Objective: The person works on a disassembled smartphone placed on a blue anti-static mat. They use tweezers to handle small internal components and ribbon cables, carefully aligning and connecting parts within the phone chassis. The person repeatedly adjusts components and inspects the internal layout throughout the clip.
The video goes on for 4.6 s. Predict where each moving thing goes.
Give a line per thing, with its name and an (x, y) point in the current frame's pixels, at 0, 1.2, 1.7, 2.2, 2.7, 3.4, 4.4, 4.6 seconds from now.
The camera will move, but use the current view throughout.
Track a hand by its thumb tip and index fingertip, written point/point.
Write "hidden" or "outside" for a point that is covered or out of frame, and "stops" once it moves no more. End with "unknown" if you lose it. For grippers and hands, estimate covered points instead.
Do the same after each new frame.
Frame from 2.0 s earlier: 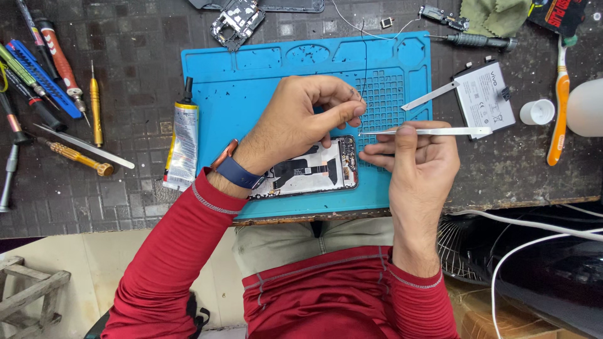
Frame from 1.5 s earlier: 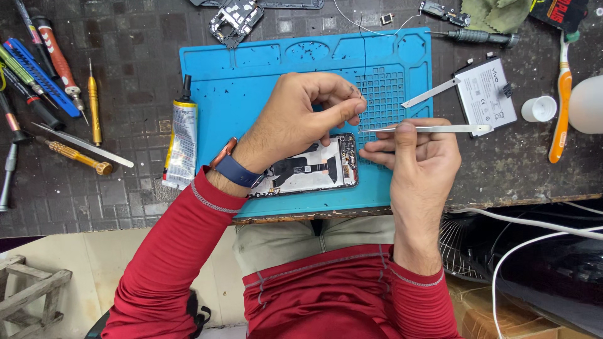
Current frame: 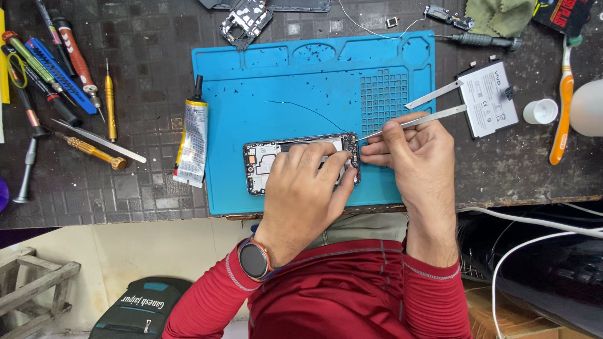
silver metal tweezers: (413, 122) (417, 123) (428, 123) (432, 130) (444, 126) (442, 126) (352, 157) (348, 160)
thin black antenna cable: (312, 110) (315, 109) (316, 106) (312, 103) (295, 96) hidden hidden hidden
left hand: (351, 173)/(345, 156) (363, 178)/(351, 142) (361, 180)/(351, 141) (327, 158)/(326, 127) (334, 141)/(349, 115) (333, 140)/(341, 132) (329, 144)/(339, 134) (326, 146)/(339, 134)
right hand: (389, 121)/(384, 123) (399, 117)/(394, 121) (412, 116)/(405, 117) (437, 122)/(423, 125) (442, 124)/(421, 123) (435, 124)/(420, 124) (364, 159)/(355, 136) (358, 162)/(348, 138)

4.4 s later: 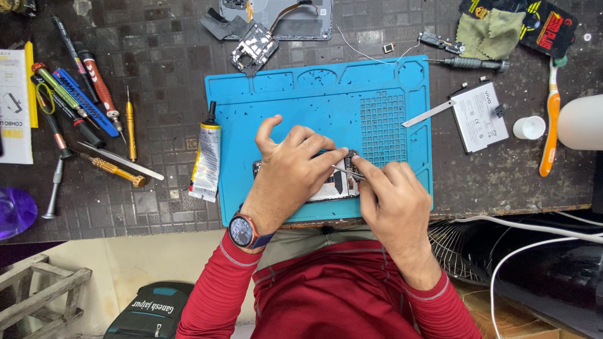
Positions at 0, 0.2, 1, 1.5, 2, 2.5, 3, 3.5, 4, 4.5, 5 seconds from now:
silver metal tweezers: (356, 175) (352, 178) (360, 178) (355, 177) (350, 179) (340, 181) (348, 183) (343, 173) (383, 150) (371, 131) (371, 129)
right hand: (367, 177)/(359, 156) (362, 179)/(352, 158) (370, 180)/(360, 159) (366, 180)/(355, 155) (362, 181)/(350, 156) (355, 182)/(347, 155) (362, 187)/(353, 160) (357, 180)/(349, 157) (371, 158)/(375, 152) (356, 153)/(364, 149) (355, 153)/(362, 148)

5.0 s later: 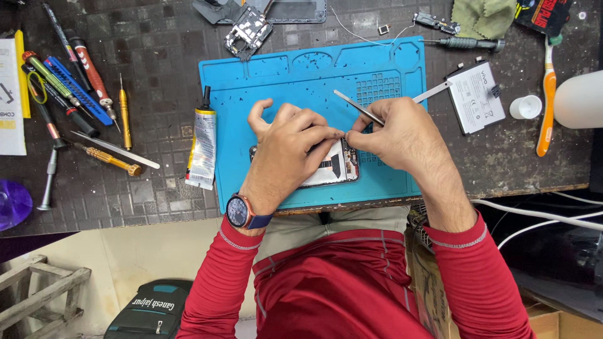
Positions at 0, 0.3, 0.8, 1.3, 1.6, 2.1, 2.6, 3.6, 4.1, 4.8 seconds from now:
silver metal tweezers: (370, 115) (370, 114) (369, 115) (369, 116) (369, 119) (367, 121) (367, 120) (373, 113) (367, 116) (370, 136)
left hand: (333, 141)/(337, 137) (333, 141)/(337, 137) (335, 141)/(334, 136) (335, 142)/(331, 136) (335, 142)/(330, 135) (334, 143)/(333, 137) (328, 148)/(335, 143) (327, 148)/(337, 145) (325, 157)/(338, 144) (323, 161)/(338, 144)

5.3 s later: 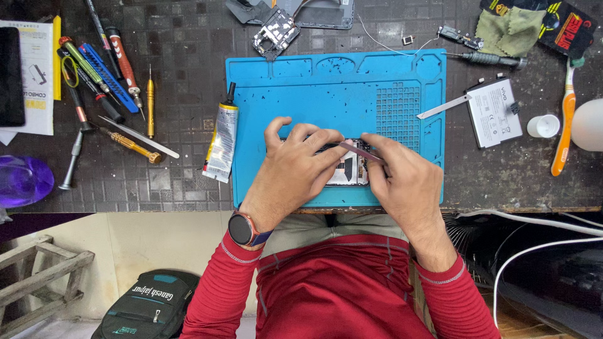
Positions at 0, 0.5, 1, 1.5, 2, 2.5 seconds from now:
silver metal tweezers: (371, 156) (357, 134) (342, 141) (364, 122) (454, 133) (425, 148)
opened smartphone chassis: (318, 162) (316, 162) (314, 162) (320, 155) (326, 153) (328, 153)
left hand: (335, 164)/(349, 146) (333, 156)/(334, 138) (311, 189)/(300, 134) (318, 181)/(306, 123) (321, 181)/(311, 128) (321, 181)/(308, 119)
right hand: (376, 156)/(370, 134) (350, 141)/(357, 134) (347, 145)/(352, 139) (362, 130)/(366, 124) (428, 137)/(424, 132) (405, 148)/(415, 138)

